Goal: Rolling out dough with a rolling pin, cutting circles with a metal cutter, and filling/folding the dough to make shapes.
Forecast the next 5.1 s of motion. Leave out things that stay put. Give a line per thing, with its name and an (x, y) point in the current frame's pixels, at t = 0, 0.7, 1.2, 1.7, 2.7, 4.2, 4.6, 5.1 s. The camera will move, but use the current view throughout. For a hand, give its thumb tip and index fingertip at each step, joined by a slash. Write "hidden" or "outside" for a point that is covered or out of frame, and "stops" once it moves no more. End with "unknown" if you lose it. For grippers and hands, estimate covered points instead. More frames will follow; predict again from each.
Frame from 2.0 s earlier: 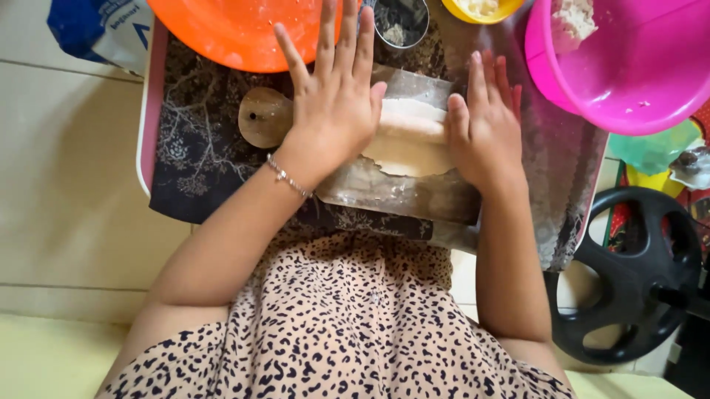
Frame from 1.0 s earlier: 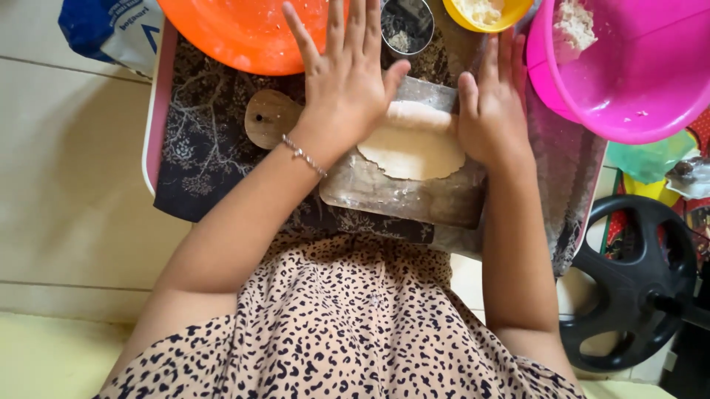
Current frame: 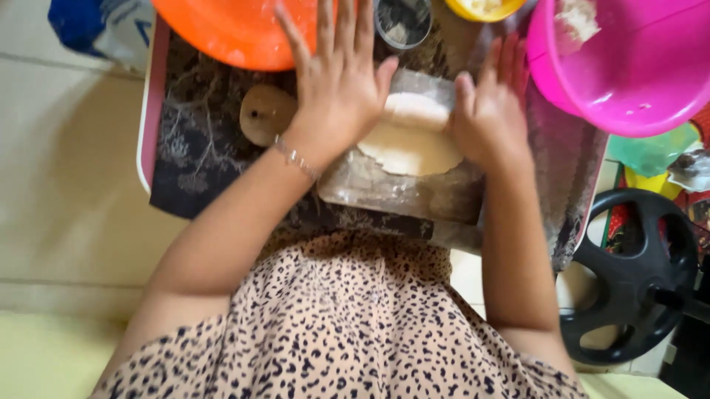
wooden rolling pin: (413, 111) (409, 123) (404, 134) (401, 179) (520, 140) (525, 115) stops
round metal cutter: (402, 21) (402, 21) (402, 21) (402, 21) (402, 21) (402, 21) (402, 21) (422, 22)
rolled dough sheet: (409, 139) (409, 139) (409, 139) (409, 139) (414, 137) (435, 163) (430, 151) (443, 139)
left hand: (392, 53)/outside (382, 76)/(349, 9) (385, 95)/(346, 28) (372, 209)/(356, 140) (451, 238)/(453, 150) (421, 145)/(422, 131) (387, 131)/(401, 92) (398, 40)/(394, 41)
right hand: (465, 76)/(500, 43) (459, 89)/(494, 52) (457, 109)/(487, 74) (436, 202)/(461, 158) (511, 177)/(544, 176) (452, 174)/(447, 163) (464, 169)/(466, 159) (505, 145)/(512, 134)

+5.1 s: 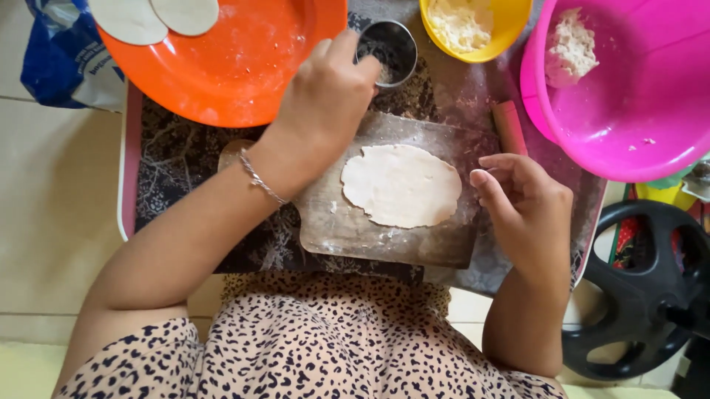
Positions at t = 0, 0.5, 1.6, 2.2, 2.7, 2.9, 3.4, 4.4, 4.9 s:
round metal cutter: (386, 53) (385, 185) (373, 184) (390, 183) (387, 188) (388, 181) (381, 170) (373, 189) (365, 189)
left hand: (359, 76)/(355, 79) (358, 214)/(366, 187) (347, 196)/(352, 172) (405, 226)/(388, 136) (389, 225)/(388, 139) (395, 221)/(397, 140) (364, 214)/(366, 136) (277, 186)/(293, 161) (276, 195)/(299, 162)
right hand: (478, 177)/(486, 165) (375, 218)/(407, 153) (442, 202)/(451, 128) (492, 201)/(508, 156) (492, 214)/(508, 169) (506, 219)/(520, 175) (502, 196)/(500, 163) (354, 177)/(361, 175) (353, 169)/(359, 174)

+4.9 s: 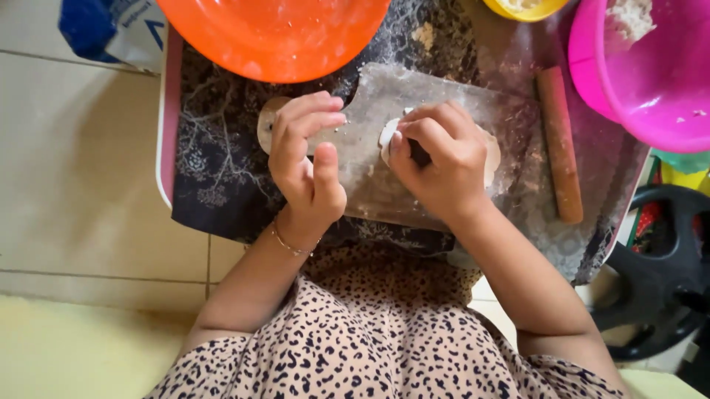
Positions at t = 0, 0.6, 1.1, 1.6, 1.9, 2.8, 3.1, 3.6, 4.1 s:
round metal cutter: (416, 149) (424, 154) (519, 166) (488, 173) (485, 170) (483, 170) (481, 171) (479, 174) (505, 152)
left hand: (328, 147)/(348, 117) (350, 144)/(357, 128) (411, 158)/(410, 107) (412, 162)/(407, 113) (409, 154)/(403, 115) (379, 127)/(382, 109) (373, 129)/(378, 108) (407, 145)/(401, 104) (409, 150)/(409, 116)
right hand: (400, 129)/(403, 135) (401, 179)/(427, 111) (495, 194)/(555, 122) (456, 198)/(521, 127) (456, 194)/(497, 129) (452, 175)/(459, 155) (454, 171)/(459, 157) (456, 177)/(463, 159) (525, 141)/(525, 116)

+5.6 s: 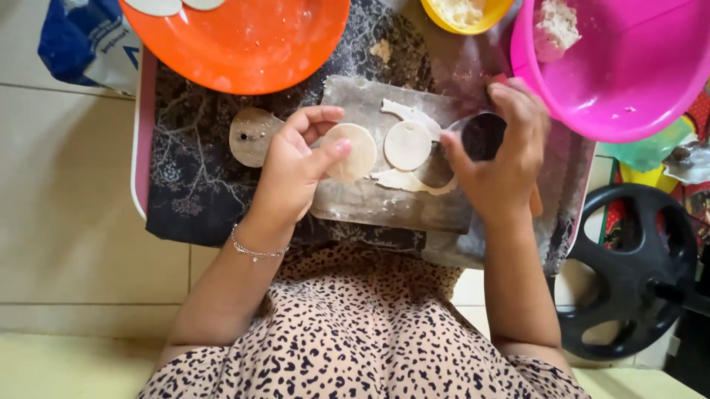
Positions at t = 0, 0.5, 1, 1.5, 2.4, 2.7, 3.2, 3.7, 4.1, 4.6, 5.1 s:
round metal cutter: (479, 137) (500, 134) (500, 134) (500, 134) (500, 134) (500, 134) (500, 134) (487, 122) (421, 30) (401, 6) (398, 1)
round dough disc: (348, 153) (336, 149) (336, 148) outside outside stops
round dough disc: (407, 145) (400, 142) (400, 147) (403, 156) (390, 154) (388, 142) outside outside outside outside outside
left hand: (346, 140)/(334, 112) (325, 127)/(327, 118) (328, 137)/(326, 110) outside (360, 77)/(356, 32) (381, 137)/(376, 129) outside outside outside outside (304, 110)/(305, 103)
right hand: (440, 125)/(494, 91) (395, 160)/(410, 113) (400, 155)/(404, 109) (412, 147)/(407, 134) (408, 150)/(405, 140) (410, 151)/(417, 131) (475, 163)/(503, 127) (483, 154)/(489, 146) (440, 79)/(434, 61) (412, 60)/(407, 27) (572, 37)/(570, 62)

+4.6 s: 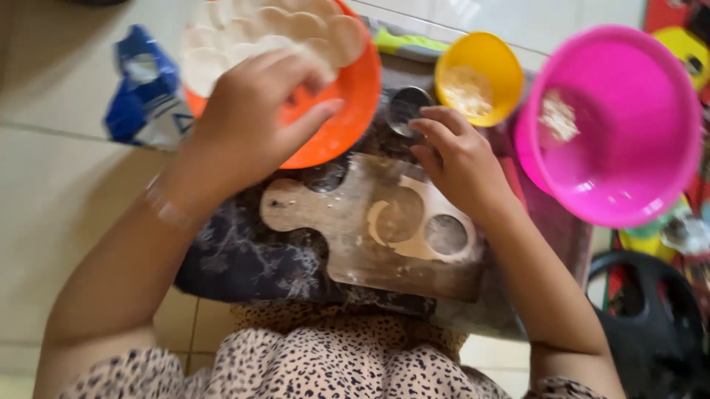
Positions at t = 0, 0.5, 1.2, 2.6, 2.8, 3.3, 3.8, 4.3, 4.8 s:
left hand: (331, 105)/(321, 90) (321, 196)/(322, 190) (291, 194)/(287, 177) (253, 199)/(245, 183) (257, 195)/(252, 186) stops
right hand: (418, 151)/(414, 126) (563, 130)/(563, 150) (537, 135)/(549, 141) (542, 142)/(551, 157) (543, 145)/(555, 156) (545, 145)/(548, 138) (535, 161)/(549, 143) (543, 153)/(549, 153) (540, 155)/(548, 141)

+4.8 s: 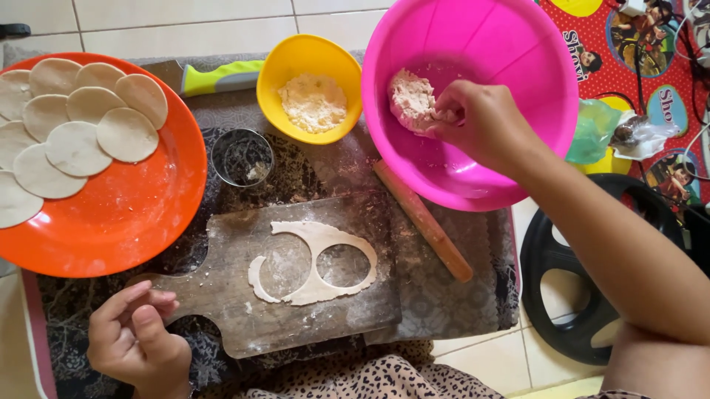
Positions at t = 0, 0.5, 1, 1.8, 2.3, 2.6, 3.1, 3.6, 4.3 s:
rolled dough sheet: (314, 263) (314, 263) (314, 263) (314, 263) (314, 263) (314, 263) (314, 263) (347, 275) (325, 270)
small pinch of dough: hidden hidden (438, 117) (422, 200) (385, 218) (364, 229) (328, 247) (347, 247) (320, 235)
left hand: (138, 303)/(138, 288) (141, 303)/(140, 287) (140, 303)/(139, 287) (251, 316)/(216, 283) (310, 318)/(278, 282) (314, 306)/(294, 279) (321, 265)/(317, 239) (341, 239)/(341, 223) (321, 249)/(320, 221)
right hand: (436, 132)/(440, 114) (438, 124)/(439, 128) (455, 122)/(443, 118) (429, 201)/(429, 186) (325, 260)/(316, 244) (312, 278)/(299, 248) (377, 266)/(380, 230) (378, 255)/(373, 241) (333, 258)/(339, 244)

